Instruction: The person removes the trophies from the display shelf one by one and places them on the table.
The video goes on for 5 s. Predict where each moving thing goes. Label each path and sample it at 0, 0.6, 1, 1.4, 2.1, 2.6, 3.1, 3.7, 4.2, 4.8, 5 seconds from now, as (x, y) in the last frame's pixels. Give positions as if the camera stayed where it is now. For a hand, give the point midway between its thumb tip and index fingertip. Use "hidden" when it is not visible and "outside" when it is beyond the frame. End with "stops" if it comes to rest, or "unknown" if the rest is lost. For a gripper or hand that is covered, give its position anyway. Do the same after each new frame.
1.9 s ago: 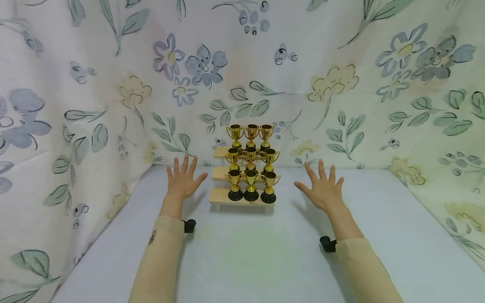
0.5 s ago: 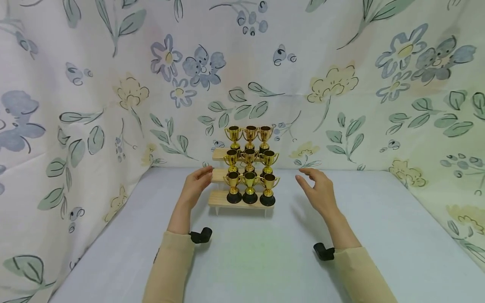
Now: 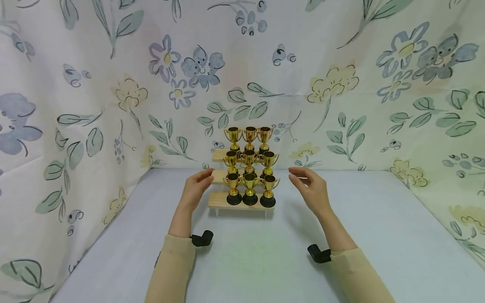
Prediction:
small gold trophy with black base: (268, 190) (268, 190) (268, 190) (268, 190) (268, 190) (269, 190) (278, 187) (289, 181) stops
right hand: (290, 173) (281, 176) (277, 179) (272, 180) (268, 180) (270, 180) (279, 178) (291, 170) stops

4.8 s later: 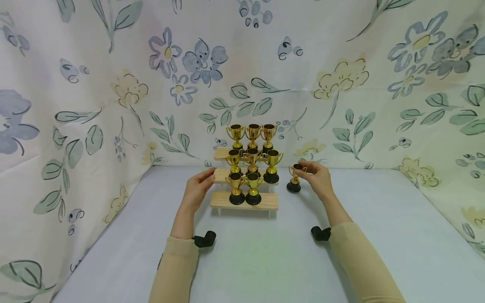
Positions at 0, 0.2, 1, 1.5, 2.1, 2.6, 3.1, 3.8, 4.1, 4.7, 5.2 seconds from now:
right hand: (297, 166) (297, 167) (297, 169) (298, 168) (308, 161) (307, 151) (290, 155) (260, 177) (255, 178) (251, 178) (251, 178)

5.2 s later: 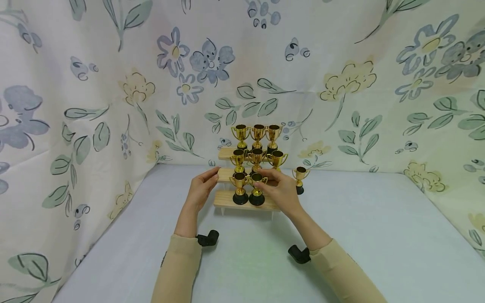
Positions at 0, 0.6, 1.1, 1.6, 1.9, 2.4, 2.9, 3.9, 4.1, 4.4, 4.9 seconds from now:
small gold trophy with black base: (257, 189) (257, 190) (265, 192) (279, 192) (290, 186) (303, 181) (315, 180) stops
right hand: (255, 178) (256, 179) (266, 180) (281, 180) (294, 173) (310, 169) (321, 168) stops

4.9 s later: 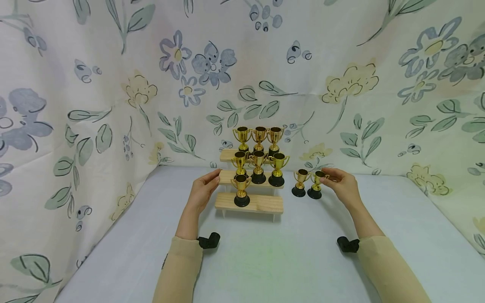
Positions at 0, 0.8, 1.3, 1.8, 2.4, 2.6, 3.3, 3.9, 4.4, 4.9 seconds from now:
small gold trophy with black base: (241, 190) (241, 190) (241, 190) (241, 190) (241, 190) (241, 190) (241, 191) (242, 191) (247, 192) (257, 194)
right hand: (322, 173) (313, 161) (299, 162) (280, 165) (251, 176) (248, 177) (241, 181) (240, 181) (246, 182) (257, 186)

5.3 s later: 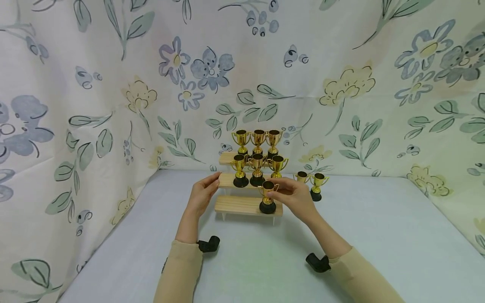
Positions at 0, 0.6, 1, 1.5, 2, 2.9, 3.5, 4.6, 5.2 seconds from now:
small gold trophy with black base: (268, 197) (287, 196) (299, 194) (317, 193) (330, 190) (336, 189) stops
right hand: (267, 189) (288, 187) (303, 184) (320, 183) (336, 179) (342, 180) (342, 181) (345, 173) (330, 160)

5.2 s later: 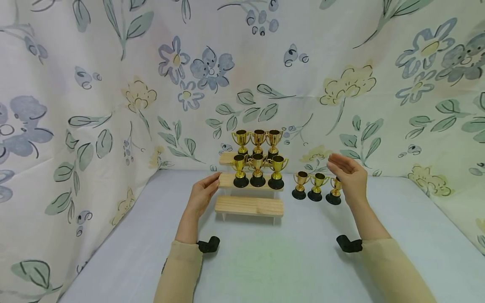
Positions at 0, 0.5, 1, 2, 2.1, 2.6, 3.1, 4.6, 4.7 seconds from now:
small gold trophy with black base: (277, 172) (277, 172) (277, 172) (276, 171) (276, 171) (276, 172) (283, 173) (300, 187) (301, 188)
right hand: (331, 160) (297, 160) (282, 161) (278, 161) (277, 161) (278, 162) (284, 163) (305, 178) (305, 179)

